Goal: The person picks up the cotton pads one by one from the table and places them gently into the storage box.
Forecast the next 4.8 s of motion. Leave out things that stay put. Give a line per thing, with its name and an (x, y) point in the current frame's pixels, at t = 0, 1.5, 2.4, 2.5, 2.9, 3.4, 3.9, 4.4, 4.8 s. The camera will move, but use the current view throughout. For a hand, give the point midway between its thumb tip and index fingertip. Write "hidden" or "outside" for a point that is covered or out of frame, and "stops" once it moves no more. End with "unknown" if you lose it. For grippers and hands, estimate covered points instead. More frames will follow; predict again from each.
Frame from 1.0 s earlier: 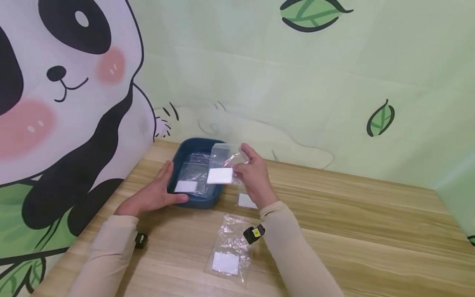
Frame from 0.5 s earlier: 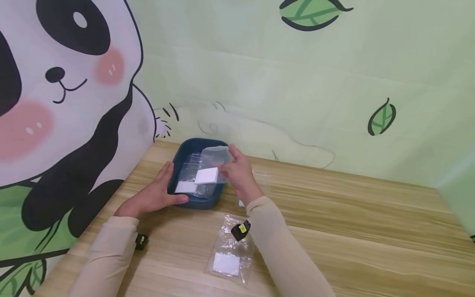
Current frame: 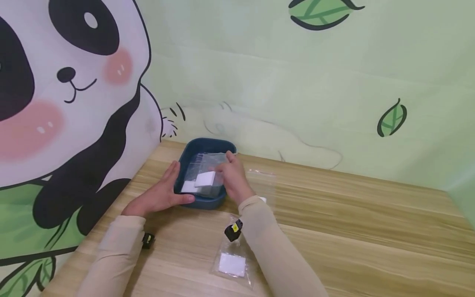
cotton pad in clear zip bag: (210, 171) (200, 174) stops
right hand: (221, 159) (205, 161) (207, 160) (207, 159) (213, 156) (255, 170) (270, 181) (267, 185) (266, 188)

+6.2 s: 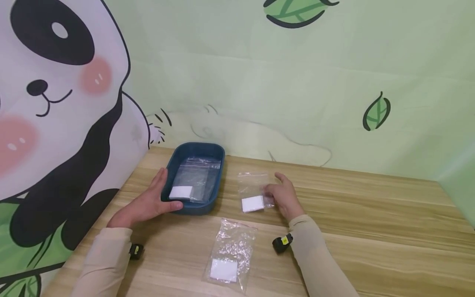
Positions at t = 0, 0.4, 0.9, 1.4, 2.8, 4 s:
cotton pad in clear zip bag: (255, 192) (251, 198) (252, 198) (250, 192) (259, 184) (241, 173)
right hand: (264, 178) (261, 178) (253, 185) (255, 181) (262, 173) (250, 163)

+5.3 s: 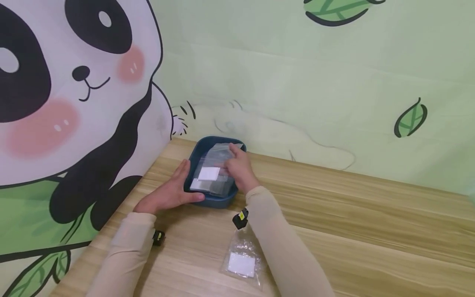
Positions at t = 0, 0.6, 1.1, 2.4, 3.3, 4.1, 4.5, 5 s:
cotton pad in clear zip bag: (217, 163) (211, 169) stops
right hand: (227, 155) (219, 158) (219, 160) (217, 160) (219, 163) stops

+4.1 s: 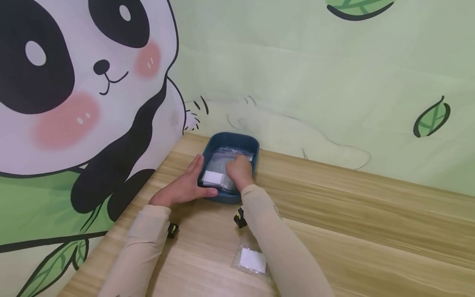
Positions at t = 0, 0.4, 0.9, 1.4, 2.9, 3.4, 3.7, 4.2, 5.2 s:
cotton pad in clear zip bag: (252, 250) (252, 250) (252, 250) (252, 250) (278, 245) (292, 219) (284, 234) (293, 225) (299, 206)
right hand: (232, 159) (232, 161) (232, 161) (279, 201) (279, 217) (291, 193) (282, 209) (286, 206) (295, 193)

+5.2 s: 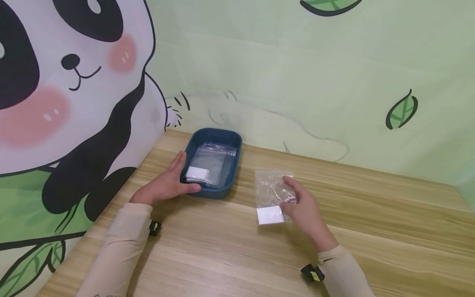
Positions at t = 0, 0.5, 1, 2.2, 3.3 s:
cotton pad in clear zip bag: (274, 198) (253, 171) (228, 154) (206, 161) hidden
right hand: (275, 187) (257, 165) (235, 149) (215, 153) unknown

